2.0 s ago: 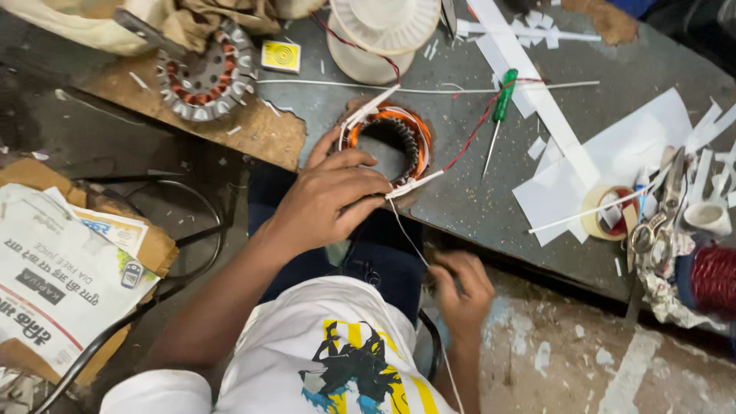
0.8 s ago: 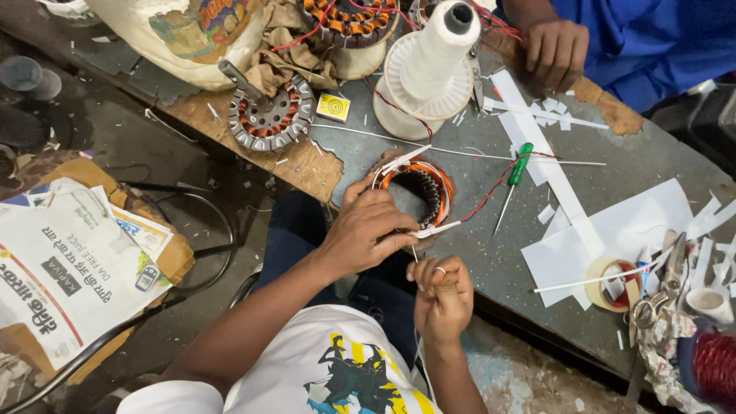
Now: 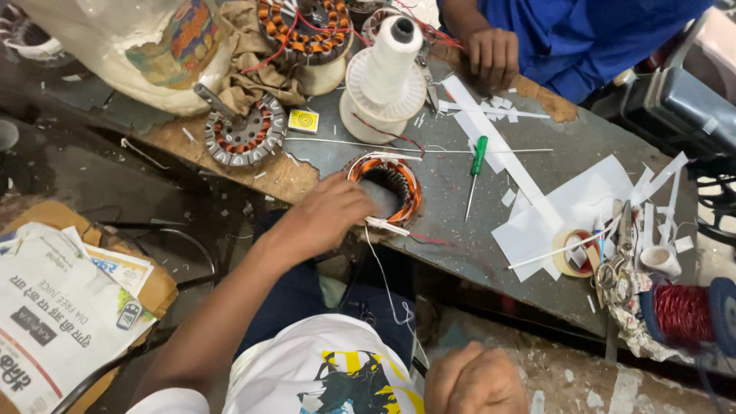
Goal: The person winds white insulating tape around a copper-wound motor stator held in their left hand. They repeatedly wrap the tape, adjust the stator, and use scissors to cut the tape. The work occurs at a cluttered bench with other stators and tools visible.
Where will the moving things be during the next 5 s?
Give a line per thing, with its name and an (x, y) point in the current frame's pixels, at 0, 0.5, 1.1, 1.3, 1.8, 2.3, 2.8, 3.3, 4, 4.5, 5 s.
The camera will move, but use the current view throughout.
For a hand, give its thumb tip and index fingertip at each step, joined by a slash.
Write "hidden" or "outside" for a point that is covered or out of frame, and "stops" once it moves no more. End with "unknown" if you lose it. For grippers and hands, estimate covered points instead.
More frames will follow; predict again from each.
thin white binding tape: (386, 287) (383, 289) (379, 291) (382, 292) (380, 292) (380, 293) (382, 295) (371, 285) (401, 299) (408, 296) (395, 285)
left hand: (353, 217)/(374, 206) (356, 212)/(390, 193) (358, 212)/(386, 194) (358, 213)/(385, 193) (360, 213)/(386, 192) (365, 214)/(385, 187) (358, 214)/(388, 185) (356, 217)/(389, 190) (361, 217)/(378, 214) (364, 219)/(380, 216) (357, 214)/(378, 208)
right hand: (410, 388)/(411, 386) (430, 194)/(413, 178) (421, 197)/(408, 180) (418, 183)/(411, 171) (419, 193)/(407, 178) (418, 192)/(409, 176) (405, 220)/(386, 210) (401, 290)/(403, 292) (423, 390)/(413, 385) (431, 350)/(429, 350) (395, 218)/(400, 216)

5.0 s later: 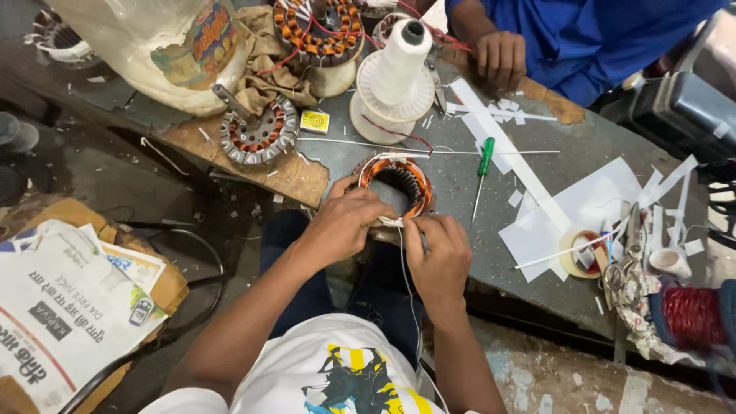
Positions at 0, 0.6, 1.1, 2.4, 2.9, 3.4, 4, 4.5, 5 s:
thin white binding tape: (408, 287) (405, 282) (399, 284) (427, 272) (391, 286) (400, 288) (397, 270) (415, 279) (410, 245)
right hand: (408, 222)/(414, 220) (420, 224)/(428, 223) (410, 222)/(419, 217) (453, 316)/(446, 319) (373, 289)/(363, 281) (422, 318)/(408, 302) (428, 352)/(389, 329) (415, 323)/(414, 315) (418, 245)/(417, 240)

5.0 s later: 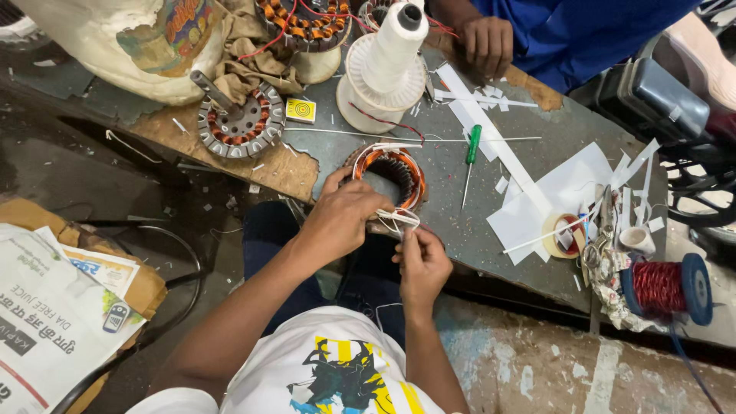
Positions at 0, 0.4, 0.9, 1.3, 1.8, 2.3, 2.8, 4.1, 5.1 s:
thin white binding tape: (399, 235) (385, 234) (403, 258) (397, 242) (392, 243) (374, 282) (400, 274) (390, 261) (404, 248)
left hand: (368, 214)/(386, 209) (369, 215)/(388, 205) (366, 221)/(389, 213) (390, 224)/(383, 212) (395, 217)/(379, 214) (385, 222)/(378, 212) (382, 215)/(396, 180) (385, 217)/(392, 193) (384, 221)/(393, 199)
right hand: (408, 234)/(407, 230) (380, 237)/(392, 231) (399, 302)/(394, 285) (417, 278)/(403, 274) (402, 278)/(393, 275) (415, 356)/(425, 328) (453, 281)/(450, 277) (435, 308)/(446, 316) (428, 282)/(437, 281)

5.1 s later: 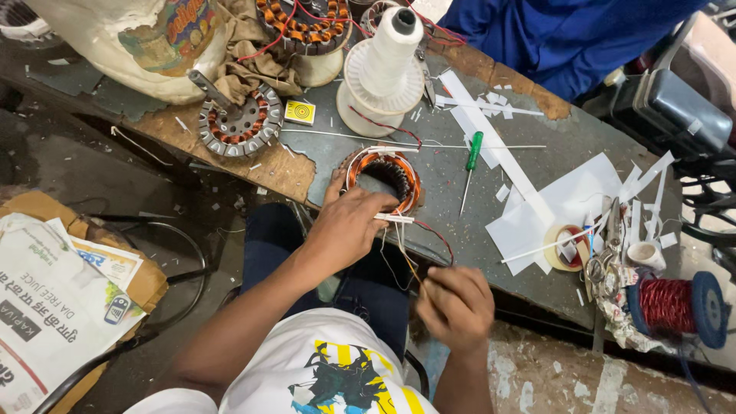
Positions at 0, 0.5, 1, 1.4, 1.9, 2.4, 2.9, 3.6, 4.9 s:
thin white binding tape: (400, 253) (419, 287) (408, 298) (408, 288) (401, 263) (402, 246) (395, 265) (409, 264) (396, 277)
left hand: (383, 224)/(392, 203) (377, 228)/(402, 199) (370, 230)/(409, 207) (377, 225)/(394, 199) (375, 225)/(392, 215) (385, 225)/(390, 219) (400, 223)/(384, 218) (396, 225)/(390, 216) (389, 226)/(398, 178)
right hand: (423, 288)/(433, 287) (466, 403)/(450, 395) (489, 408)/outside (426, 322)/(403, 319) (401, 273)/(407, 268) (409, 265)/(399, 268) (407, 268)/(393, 271) (399, 289)/(413, 285) (438, 204)/(423, 189)

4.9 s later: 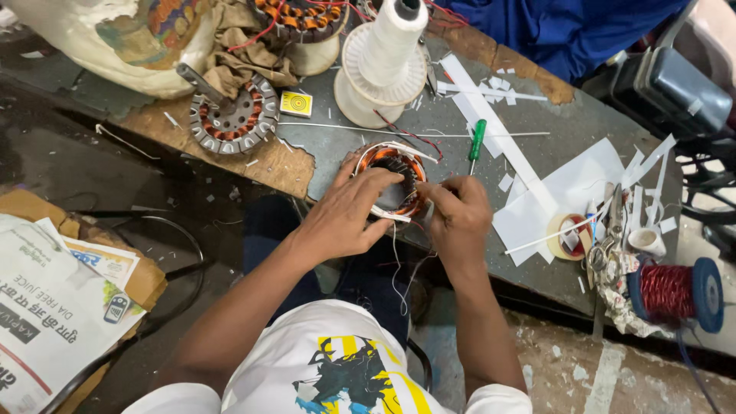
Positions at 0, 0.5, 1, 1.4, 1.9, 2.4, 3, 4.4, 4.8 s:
thin white binding tape: (396, 278) (393, 274) (395, 268) (412, 297) (411, 299) (405, 288) (386, 242) (385, 243) (394, 245)
left hand: (388, 225)/(397, 176) (384, 222)/(400, 172) (388, 225)/(406, 183) (390, 223)/(404, 183) (391, 222)/(404, 186) (390, 227)/(406, 188) (386, 222)/(393, 211) (383, 224)/(385, 211) (387, 227)/(391, 214)
right hand: (439, 202)/(423, 187) (413, 223)/(395, 205) (400, 256)/(394, 256) outside outside (405, 328)/(397, 333) (384, 256)/(383, 254) (391, 278)/(380, 280) (396, 291)/(383, 288)

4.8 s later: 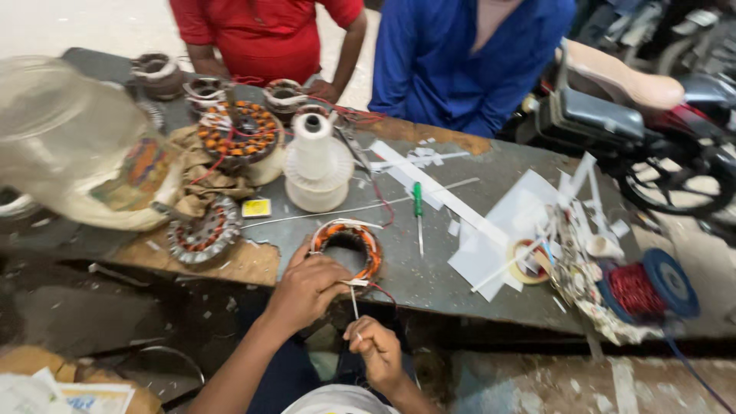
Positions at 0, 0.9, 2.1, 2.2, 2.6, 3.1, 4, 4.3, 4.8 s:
copper-wound ring stator: (346, 253) (343, 257) (345, 264) (345, 264) (347, 264) (351, 260) (346, 259) (348, 260) (363, 269)
thin white binding tape: (354, 305) (358, 312) outside (404, 410) (348, 309) (377, 315) (385, 330) (370, 315) (351, 313)
left hand: (346, 290)/(346, 278) (345, 294)/(347, 290) (373, 332)/(349, 325) (368, 326)/(350, 320) (332, 313)/(343, 283) (335, 293)/(343, 278) (334, 294)/(343, 261) (335, 297)/(332, 274) (340, 310)/(341, 293)
right hand: (362, 346)/(355, 347) (390, 320)/(381, 334) (325, 351)/(325, 336) (325, 349)/(323, 336) (334, 343)/(336, 339) (394, 335)/(390, 341) (430, 365)/(427, 362) (414, 282)/(405, 273) (398, 291)/(380, 280)

